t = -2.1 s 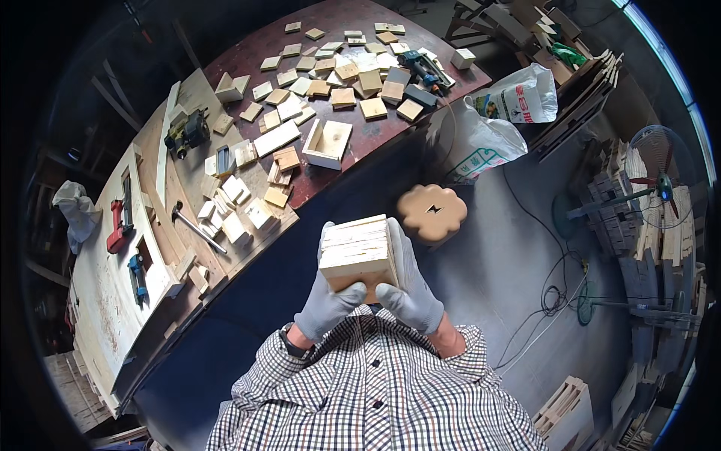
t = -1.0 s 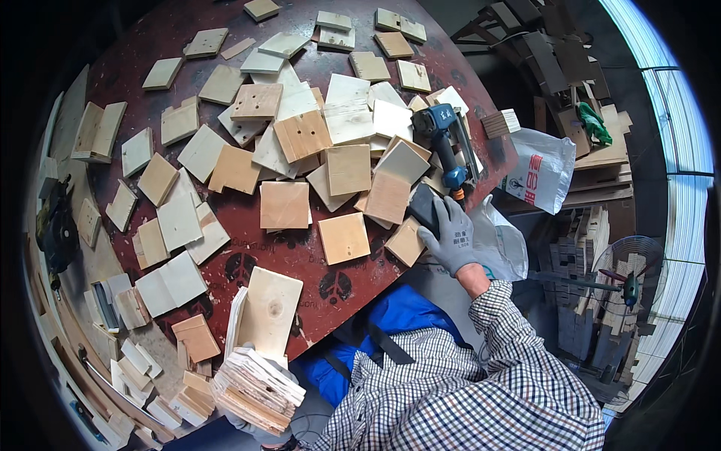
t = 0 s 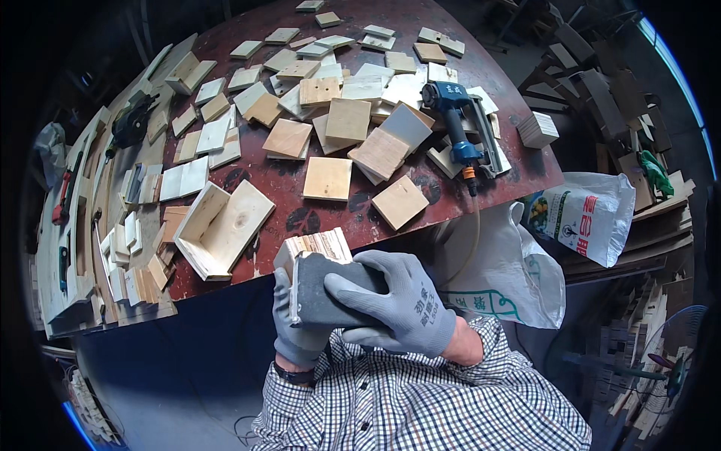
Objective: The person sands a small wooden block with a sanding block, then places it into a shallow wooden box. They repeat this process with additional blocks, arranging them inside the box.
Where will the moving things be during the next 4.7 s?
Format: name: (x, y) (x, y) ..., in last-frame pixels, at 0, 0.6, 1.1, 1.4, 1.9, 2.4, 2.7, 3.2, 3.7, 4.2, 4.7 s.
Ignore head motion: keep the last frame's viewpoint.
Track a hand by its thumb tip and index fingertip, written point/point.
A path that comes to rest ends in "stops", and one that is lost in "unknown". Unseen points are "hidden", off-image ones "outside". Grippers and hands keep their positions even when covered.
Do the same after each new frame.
layered plywood block: (312, 254) (318, 300) (303, 291) (324, 315) (262, 325) (303, 314) (298, 318) (308, 318) (295, 323) (287, 314) (291, 337)
dark gray sanding block: (332, 292) (308, 246) (329, 315) (354, 227) (366, 265) (341, 287) (354, 284) (362, 265) (381, 237) (380, 242) (380, 245)
left hand: (263, 273)/(313, 250) (266, 303)/(305, 273) (269, 307)/(304, 279) (274, 318)/(312, 285) (243, 323)/(272, 289) (272, 339)/(286, 293) (305, 341)/(283, 294) (320, 349)/(277, 292) (282, 346)/(283, 304) (255, 327)/(279, 289) (270, 368)/(275, 299)
right hand: (345, 339)/(329, 277) (325, 285)/(313, 230) (350, 342)/(327, 299) (356, 256)/(352, 210) (376, 308)/(365, 252) (345, 337)/(340, 273) (371, 309)/(350, 265) (379, 292)/(360, 249) (395, 262)/(378, 220) (395, 259)/(377, 225) (395, 262)/(377, 229)

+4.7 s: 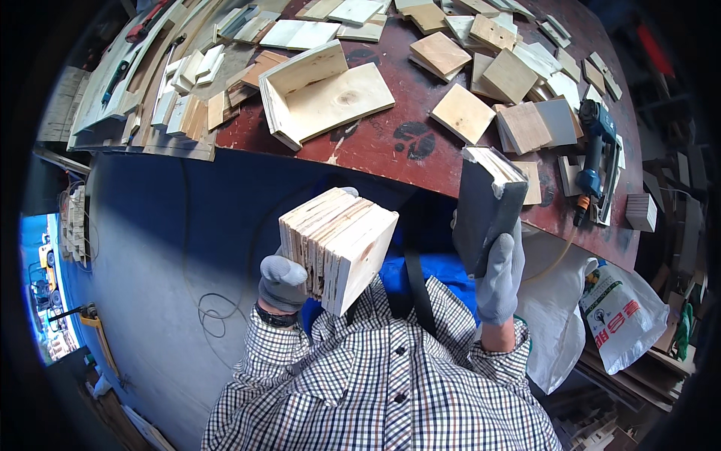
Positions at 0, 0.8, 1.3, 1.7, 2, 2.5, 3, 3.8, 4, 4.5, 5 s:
layered plywood block: (337, 248) (365, 233) (372, 240) (379, 250) (381, 239) (372, 234) (357, 231) (367, 215) (366, 215) (362, 217) (354, 216)
dark gray sanding block: (488, 209) (475, 212) (459, 219) (435, 230) (443, 227) (432, 225) (438, 214) (477, 209) (471, 208) (485, 203) (597, 208)
left hand: (295, 272)/(340, 197) (368, 290)/(342, 179) (367, 266)/(356, 186) (381, 236)/(384, 210) (340, 189)/(365, 182) (354, 224)/(348, 182) (312, 212)/(341, 184) (303, 200)/(352, 185) (304, 199)/(355, 186) (303, 202)/(355, 191) (293, 203)/(339, 187)
right hand: (507, 235)/(492, 191) (490, 234)/(478, 195) (473, 239)/(461, 202) (450, 250)/(437, 209) (457, 245)/(443, 210) (425, 262)/(441, 207) (423, 266)/(455, 194) (486, 223)/(481, 193) (481, 222)/(476, 192) (491, 216)/(492, 189) (608, 259)/(585, 196)

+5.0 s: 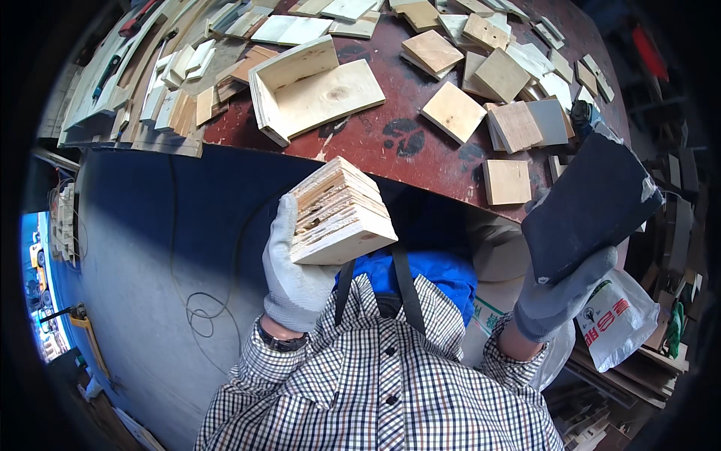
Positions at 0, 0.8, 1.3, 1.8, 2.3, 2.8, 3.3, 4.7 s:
layered plywood block: (341, 213) (354, 224) (373, 231) (354, 230) (380, 243) (377, 252) (343, 243) (359, 245)
dark gray sanding block: (588, 205) (545, 201) (436, 215) (555, 221) (448, 223) (447, 239) (450, 206) (467, 185)
left hand: (279, 200)/(326, 183) (301, 212)/(342, 198) (321, 211)/(354, 193) (306, 217)/(343, 194) (331, 218)/(360, 196) (327, 226)/(359, 198) (267, 225)/(312, 195) (345, 253)/(327, 197)
right hand: (600, 257)/(576, 194) (564, 235)/(535, 194) (457, 254)/(445, 190) (540, 267)/(516, 209) (452, 273)/(461, 199) (477, 292)/(505, 220) (433, 253)/(460, 193) (448, 219)/(479, 173)

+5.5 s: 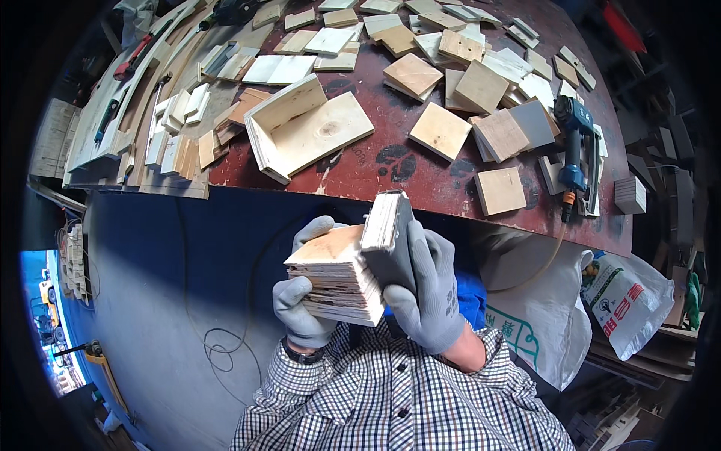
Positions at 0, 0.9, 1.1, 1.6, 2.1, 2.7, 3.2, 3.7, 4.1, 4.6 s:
layered plywood block: (335, 274) (300, 280) (319, 276) (331, 244) (362, 251) (361, 238) (344, 232) (345, 223) (345, 215) (335, 237)
dark gray sanding block: (390, 240) (426, 243) (381, 254) (463, 230) (415, 192) (426, 234) (421, 219) (356, 238) (366, 248) (387, 267)
left hand: (293, 286)/(327, 220) (285, 253)/(328, 226) (293, 274)/(326, 228) (282, 251)/(316, 222) (353, 260)/(330, 229) (323, 235)/(354, 217) (296, 227)/(334, 208) (314, 239)/(349, 218) (320, 243)/(348, 218) (299, 238)/(341, 218)
right hand: (388, 293)/(411, 229) (435, 261)/(434, 213) (382, 297)/(398, 231) (486, 240)/(464, 213) (405, 237)/(421, 184) (403, 281)/(427, 231) (405, 270)/(434, 219) (374, 269)/(370, 227) (378, 274)/(368, 243) (385, 287)/(388, 258)

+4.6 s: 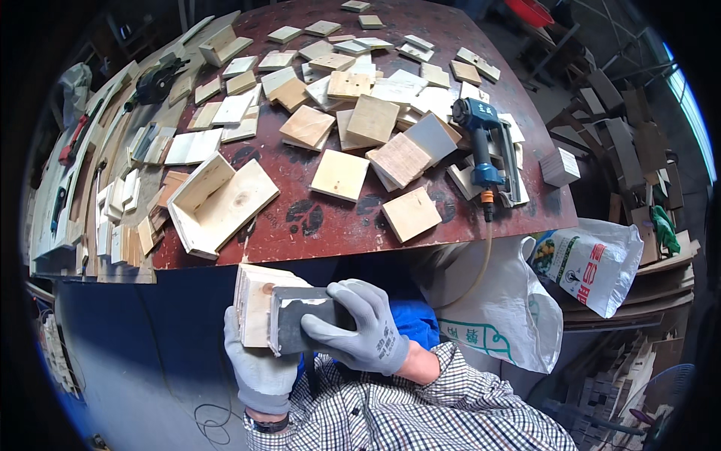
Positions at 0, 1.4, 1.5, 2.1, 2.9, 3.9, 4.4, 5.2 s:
layered plywood block: (261, 302) (249, 303) (247, 304) (254, 303) (299, 335) (273, 330) (304, 349) (323, 364)
dark gray sanding block: (310, 319) (356, 249) (361, 246) (366, 272) (347, 382) (373, 310) (353, 303) (321, 304)
left hand: (230, 310)/(262, 284) (235, 316)/(253, 289) (231, 316)/(255, 290) (232, 309)/(269, 282) (241, 339)/(300, 305) (231, 336)/(257, 300) (306, 393)/(264, 305) (338, 398)/(306, 364)
right hand: (317, 337)/(304, 312) (339, 300)/(356, 259) (344, 292)/(366, 245) (373, 308)/(382, 246) (349, 392)/(350, 360) (389, 336)/(376, 290) (368, 320)/(363, 284) (343, 342)/(328, 287)

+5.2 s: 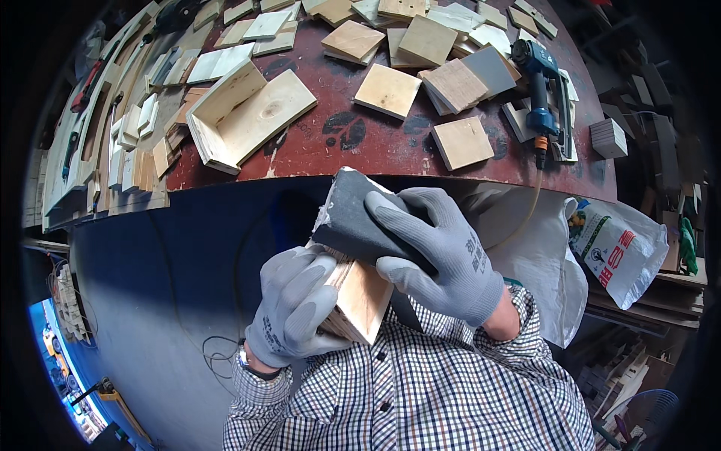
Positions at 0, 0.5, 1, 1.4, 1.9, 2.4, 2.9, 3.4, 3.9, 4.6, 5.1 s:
layered plywood block: (355, 295) (342, 286) (330, 280) (337, 279) (347, 279) (320, 251) (309, 249) (314, 225) (330, 222) (330, 225) (297, 205)
dark gray sanding block: (366, 221) (375, 230) (401, 204) (392, 212) (360, 200) (407, 230) (412, 223) (388, 230) (389, 188) (373, 186) (323, 244)
left hand: (363, 337)/(338, 293) (354, 332)/(335, 305) (344, 324)/(344, 320) (347, 331)/(328, 311) (354, 325)/(326, 289) (324, 273)/(281, 240) (280, 249)/(279, 230) (278, 223)/(301, 209) (293, 222)/(318, 209) (284, 215)/(325, 195) (320, 247)/(314, 215)
right hand: (385, 271)/(377, 201) (393, 275)/(388, 213) (408, 237)/(412, 184) (406, 260)/(413, 189) (372, 240)/(380, 177) (416, 281)/(422, 219) (412, 268)/(420, 218) (395, 278)/(393, 229) (391, 240)/(387, 195) (380, 229)/(380, 181) (352, 262)/(318, 254)

